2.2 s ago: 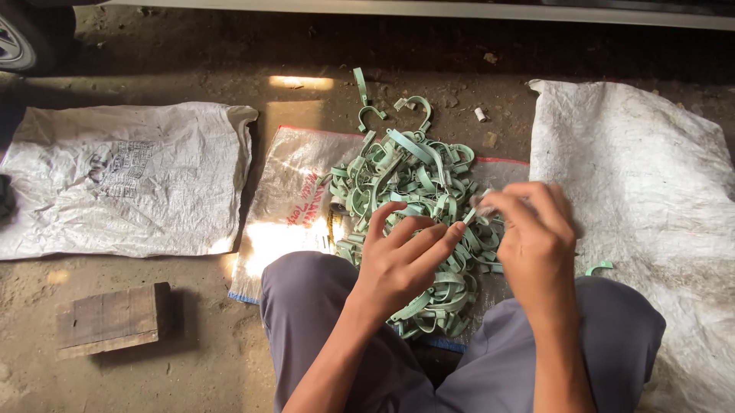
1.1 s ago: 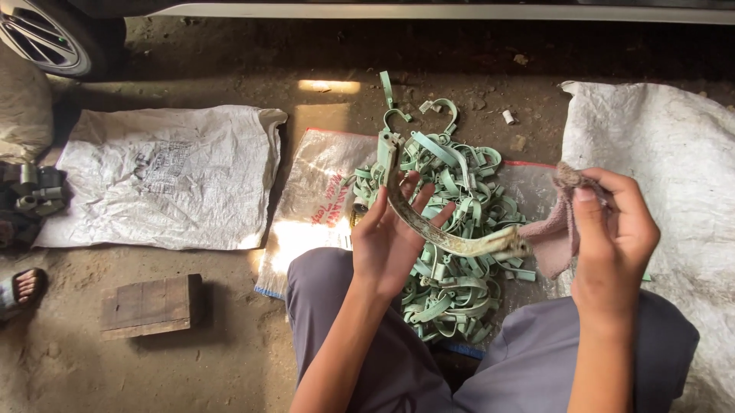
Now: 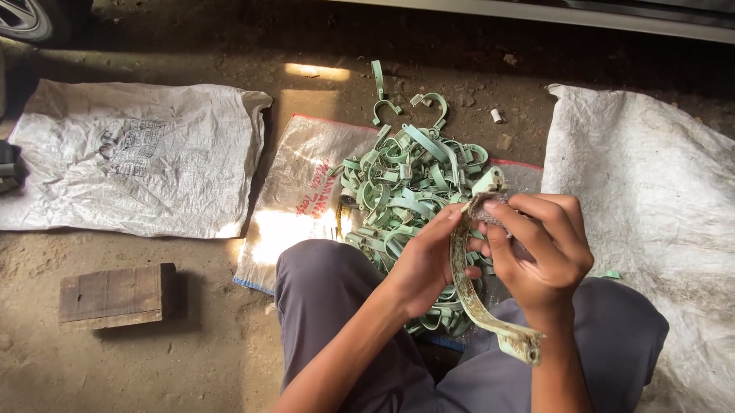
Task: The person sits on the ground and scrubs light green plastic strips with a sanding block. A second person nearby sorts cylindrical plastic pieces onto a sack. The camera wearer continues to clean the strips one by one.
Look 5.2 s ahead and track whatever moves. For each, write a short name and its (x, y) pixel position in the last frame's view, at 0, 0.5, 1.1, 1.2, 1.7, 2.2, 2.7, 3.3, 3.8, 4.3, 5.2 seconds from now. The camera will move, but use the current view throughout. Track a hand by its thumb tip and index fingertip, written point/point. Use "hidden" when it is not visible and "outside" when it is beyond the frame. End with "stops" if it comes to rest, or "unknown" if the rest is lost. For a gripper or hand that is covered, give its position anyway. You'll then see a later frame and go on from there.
large curved light green plastic clamp: (464, 287) (458, 254) (467, 288) (469, 292) (467, 319) (479, 350) (448, 330) (422, 302) (418, 285) (408, 323) (409, 320)
dirty pink cleaning cloth: (491, 216) (484, 243) (500, 230) (500, 232) (485, 258) (472, 271) (462, 237) (465, 226) (508, 242) (501, 238) (487, 233)
left hand: (460, 214)/(484, 211) (458, 221)/(479, 213) (464, 210)/(481, 212) (465, 213)/(483, 219) (441, 204)/(462, 194) (430, 209)/(441, 237) (435, 184)/(451, 211) (414, 172)/(409, 214) (428, 168)/(427, 211) (430, 180)/(437, 210) (417, 167)/(426, 196)
right hand: (494, 206)/(488, 205) (474, 233)/(459, 228) (485, 221)/(478, 217) (487, 222)/(482, 219) (458, 253)/(448, 250) (454, 274)/(442, 274) (444, 234)/(443, 221) (401, 254)/(388, 248) (440, 222)/(427, 210) (431, 244)/(411, 251) (430, 281)/(398, 262)

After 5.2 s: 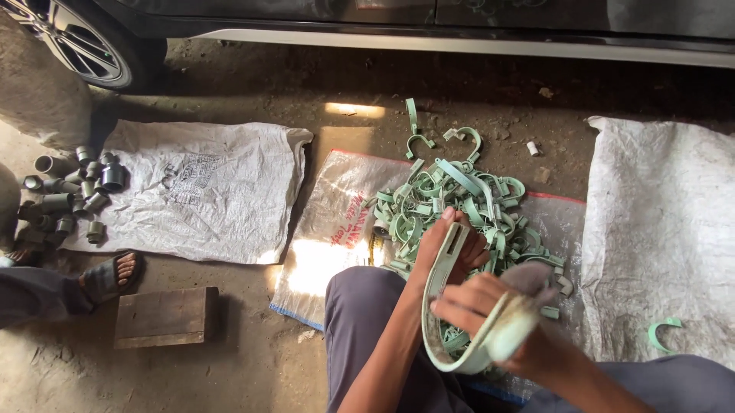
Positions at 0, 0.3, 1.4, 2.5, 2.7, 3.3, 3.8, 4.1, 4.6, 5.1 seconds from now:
large curved light green plastic clamp: (444, 364) (442, 363) (457, 371) (444, 376) (433, 381) (421, 380) (440, 366) (434, 369) (423, 397) (430, 396)
dirty pink cleaning cloth: (526, 279) (530, 278) (509, 273) (471, 296) (484, 295) (537, 294) (471, 292) (458, 296) (447, 369) (429, 342)
left hand: (452, 209)/(461, 238) (454, 209)/(462, 240) (473, 221)/(473, 252) (453, 227)/(465, 258) (454, 218)/(446, 255) (452, 223)/(462, 257) (451, 218)/(459, 250) (436, 221)/(462, 241) (453, 268)/(445, 288) (445, 254)/(453, 278)
right hand: (467, 326)/(434, 304) (454, 313)/(436, 303) (489, 296)/(445, 297) (484, 294)/(444, 292) (450, 322)/(419, 332) (441, 319)/(419, 300) (492, 289)/(441, 286) (479, 295)/(435, 294) (439, 355)/(406, 362) (437, 339)/(416, 337)

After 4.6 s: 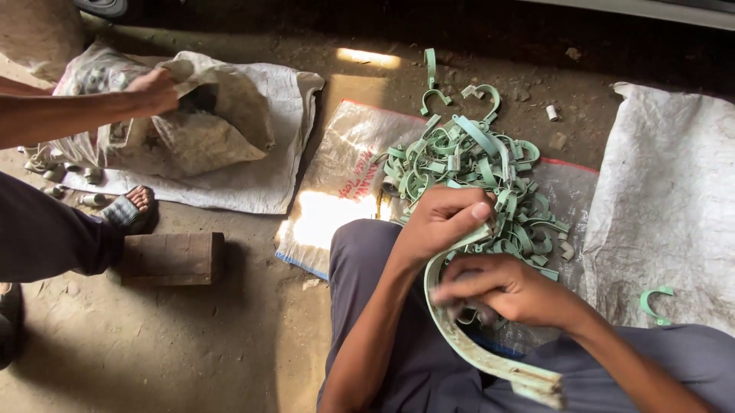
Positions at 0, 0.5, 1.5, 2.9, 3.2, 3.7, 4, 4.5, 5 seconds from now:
large curved light green plastic clamp: (448, 330) (458, 329) (479, 254) (470, 289) (465, 284) (454, 294) (446, 293) (445, 300) (446, 293)
dirty pink cleaning cloth: (471, 307) (456, 281) hidden (566, 245) (535, 258) (490, 277) (485, 290) (484, 293) (482, 302)
left hand: (489, 210)/(477, 231) (485, 193)/(488, 219) (530, 113)/(516, 182) (504, 144)/(509, 213) (504, 141)/(512, 207) (509, 162)/(510, 228) (498, 172)/(497, 239) (511, 193)/(498, 255) (502, 186)/(491, 247)
right hand: (462, 295)/(432, 299) (463, 279)/(444, 276) (481, 205)/(473, 200) (495, 272)/(485, 260) (487, 245)/(475, 245) (476, 264)/(460, 261) (466, 281)/(451, 284) (467, 289)/(450, 291) (462, 298)/(445, 293)

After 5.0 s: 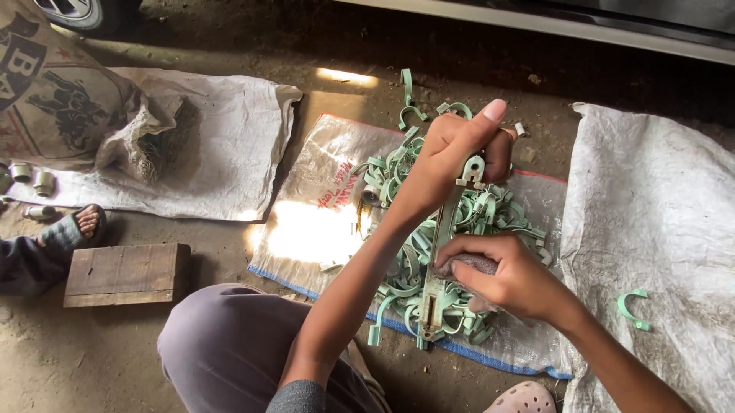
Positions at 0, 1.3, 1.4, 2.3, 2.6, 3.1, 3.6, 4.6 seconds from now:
large curved light green plastic clamp: (442, 239) (467, 252) (464, 248) (466, 244) (459, 243) (459, 237) (446, 241) (455, 223)
dirty pink cleaning cloth: (474, 271) (494, 240) (491, 249) (486, 267) (488, 270) (508, 292) (502, 306) (489, 243)
left hand: (498, 107)/(486, 186) (528, 96)/(522, 188) (515, 90)/(513, 180) (530, 105)/(523, 193) (527, 102)/(515, 187) (513, 91)/(500, 187) (519, 112)/(516, 187) (523, 133)/(496, 181)
right hand: (453, 269)/(435, 265) (474, 220)/(460, 222) (469, 231)/(452, 235) (473, 269)/(450, 262) (469, 269)/(445, 267) (474, 272)/(450, 280) (461, 277)/(442, 275) (478, 245)/(463, 238)

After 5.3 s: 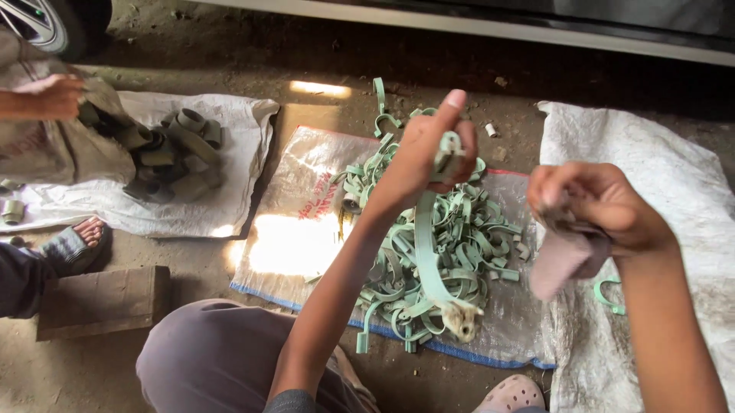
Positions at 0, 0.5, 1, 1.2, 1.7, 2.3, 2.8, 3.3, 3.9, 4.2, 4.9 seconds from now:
large curved light green plastic clamp: (425, 241) (458, 195) (456, 192) (452, 190) (503, 155) (482, 202) (481, 202) (476, 204) (451, 199) (455, 197) (463, 206)
dirty pink cleaning cloth: (565, 250) (548, 225) (505, 212) (500, 214) (536, 206) (599, 206) (581, 168) (560, 128) (528, 137) (531, 171) (558, 173)
left hand: (460, 102)/(462, 168) (409, 118)/(410, 127) (391, 120)/(407, 133) (390, 116)/(410, 130) (507, 148)/(529, 112) (516, 145)/(527, 140) (539, 175)/(537, 171) (517, 181)/(513, 182) (500, 178)/(491, 174) (502, 181)/(495, 174) (518, 180)/(514, 177)
right hand: (565, 210)/(554, 207) (564, 156)/(565, 137) (481, 185)/(486, 171) (492, 187)/(485, 181) (523, 167)/(515, 165) (618, 134)/(627, 120) (567, 151)/(570, 142) (565, 140)/(552, 138) (528, 159)/(520, 153) (529, 168)/(522, 159) (552, 154)/(548, 143)

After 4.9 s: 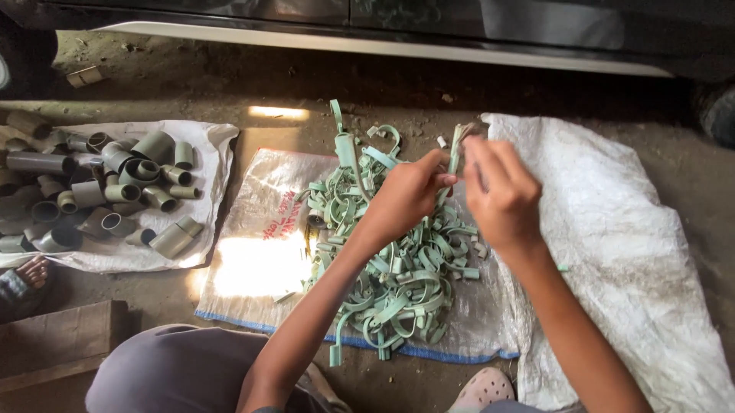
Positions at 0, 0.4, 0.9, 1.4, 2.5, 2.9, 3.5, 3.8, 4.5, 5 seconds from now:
large curved light green plastic clamp: (408, 204) (406, 203) (406, 206) (400, 201) (434, 220) (437, 212) (431, 205) (436, 206) (430, 207) (431, 213)
dirty pink cleaning cloth: (478, 166) (483, 158) (474, 170) (466, 178) (569, 136) (516, 169) (504, 170) (496, 172) (475, 176) (472, 153)
left hand: (450, 177)/(447, 175) (449, 180)/(444, 176) (451, 180)/(446, 178) (440, 178)/(438, 172) (463, 189)/(459, 204) (443, 190)/(467, 203) (440, 171)/(458, 190) (446, 177)/(462, 193) (441, 179)/(453, 199) (441, 173)/(463, 193)
right hand: (471, 150)/(466, 141) (478, 147)/(472, 139) (470, 159)/(464, 152) (462, 165)/(457, 158) (520, 148)/(486, 149) (521, 131)/(525, 116) (490, 150)/(488, 140) (518, 157)/(481, 158) (495, 177)/(458, 174) (500, 137)/(474, 150)

